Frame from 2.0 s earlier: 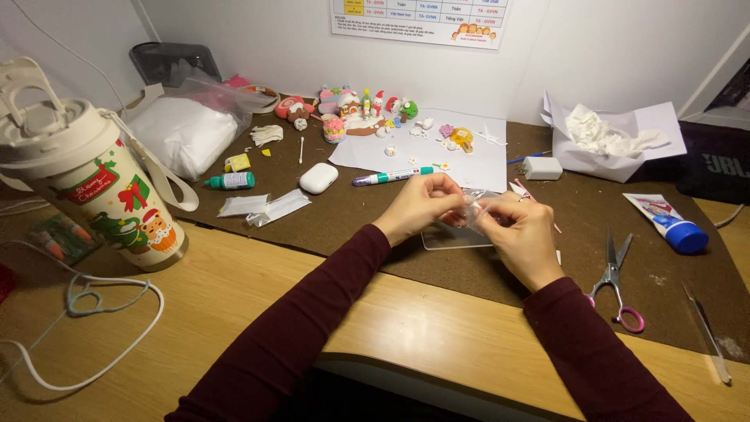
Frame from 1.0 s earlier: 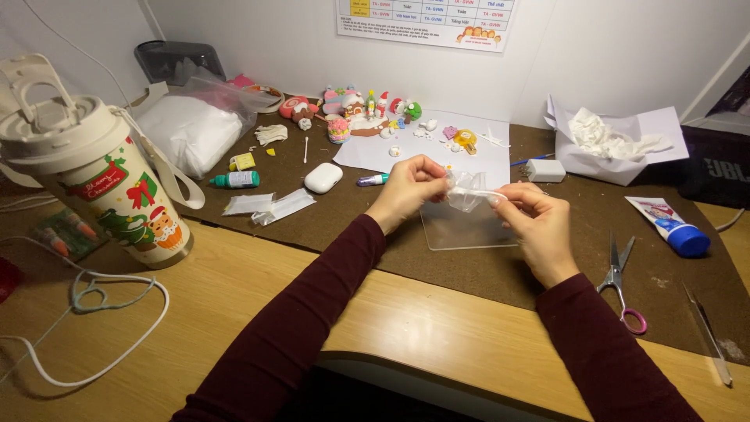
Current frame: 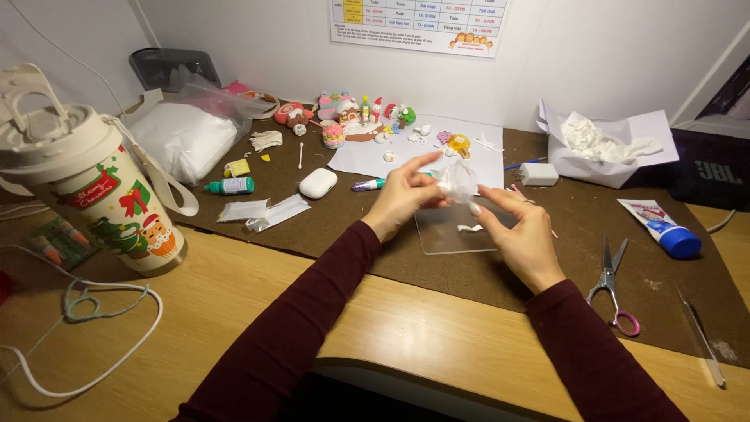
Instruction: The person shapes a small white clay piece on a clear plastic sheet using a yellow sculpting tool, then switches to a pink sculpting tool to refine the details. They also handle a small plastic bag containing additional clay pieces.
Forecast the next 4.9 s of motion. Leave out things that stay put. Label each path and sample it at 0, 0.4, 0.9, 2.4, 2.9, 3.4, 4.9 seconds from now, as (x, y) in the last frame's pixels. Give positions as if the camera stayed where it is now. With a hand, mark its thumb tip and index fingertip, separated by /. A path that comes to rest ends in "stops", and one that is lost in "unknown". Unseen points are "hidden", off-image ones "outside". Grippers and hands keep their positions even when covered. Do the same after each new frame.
small clear plastic bag of white clay: (456, 184) (465, 215) (456, 213) (421, 203) (358, 191) stops
small white clay piece: (470, 229) hidden hidden (469, 228) (468, 221) (471, 206) (470, 199)
left hand: (442, 195)/(438, 157) (469, 192)/(470, 188) (458, 191)/(459, 191) (425, 186)/(425, 186) (462, 192)/(463, 181) (472, 197)/(474, 197) (469, 197)/(467, 186)
right hand: (475, 209)/(478, 189) (474, 208)/(467, 210) (477, 212)/(475, 211) (468, 225)/(470, 211) (474, 221)/(470, 217) (479, 208)/(475, 204) (465, 212)/(476, 192)

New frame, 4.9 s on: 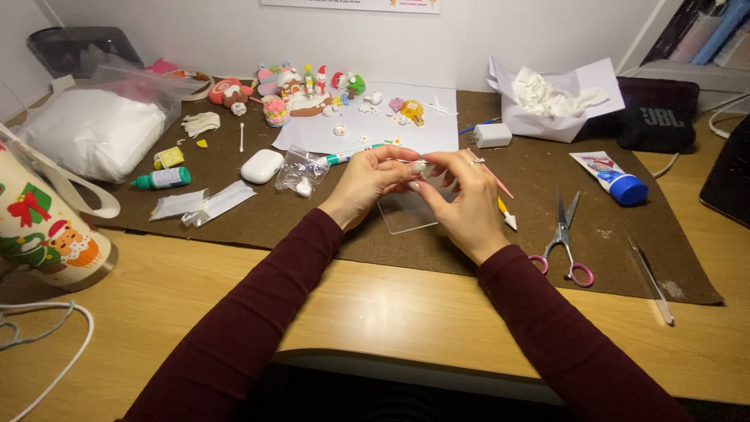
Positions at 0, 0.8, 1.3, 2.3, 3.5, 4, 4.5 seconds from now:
left hand: (419, 167)/(417, 155) (412, 155)/(421, 157) (416, 165)/(411, 167) (425, 174)/(425, 189) (419, 172)/(419, 178) (422, 170)/(416, 182) (415, 156)/(426, 175)
right hand: (414, 183)/(423, 161) (419, 183)/(417, 156) (415, 190)/(414, 156) (419, 181)/(418, 173) (417, 179)/(410, 172) (426, 182)/(425, 178) (425, 170)/(423, 166)

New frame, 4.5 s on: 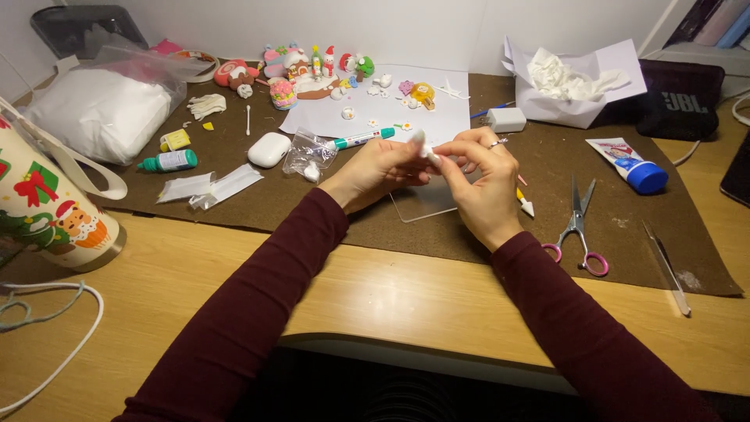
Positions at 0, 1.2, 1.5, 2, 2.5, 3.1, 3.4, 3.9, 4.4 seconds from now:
small white clay piece: (427, 151) (424, 149) (431, 158) (427, 157) (418, 141) (431, 166) (430, 160) (427, 155) (429, 162)
left hand: (427, 140)/(437, 160) (430, 151)/(425, 164) (434, 151)/(431, 173) (429, 152)/(435, 149) (421, 134)/(420, 150) (441, 163)/(432, 170) (436, 158)/(431, 177) (434, 152)/(433, 171) (440, 159)/(441, 176)
right hand: (438, 155)/(435, 150) (420, 174)/(424, 144) (425, 168)/(425, 153) (429, 167)/(432, 137) (423, 169)/(432, 129) (422, 172)/(423, 152) (429, 164)/(426, 155) stops

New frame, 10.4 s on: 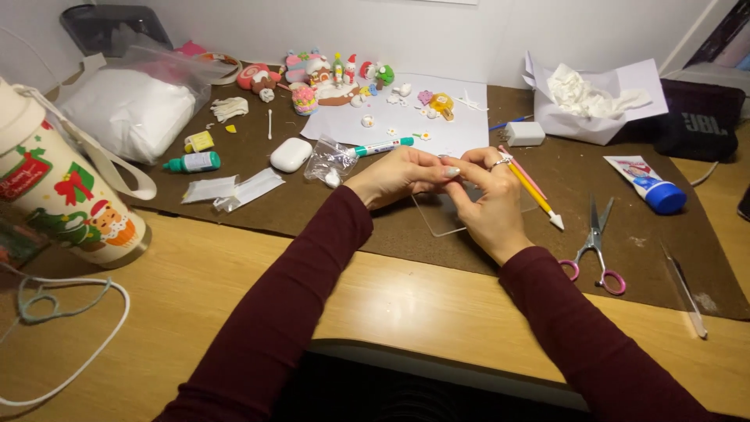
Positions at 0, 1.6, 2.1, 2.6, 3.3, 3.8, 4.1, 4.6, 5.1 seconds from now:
small white clay piece: (449, 173) (441, 174) (438, 171) (444, 174) (439, 170) (434, 164) (434, 160) stops
left hand: (448, 172)/(446, 179) (444, 172)/(448, 179) (443, 177)/(445, 183) (443, 174)/(444, 178) (441, 168)/(439, 171) (439, 161)/(439, 168) stops

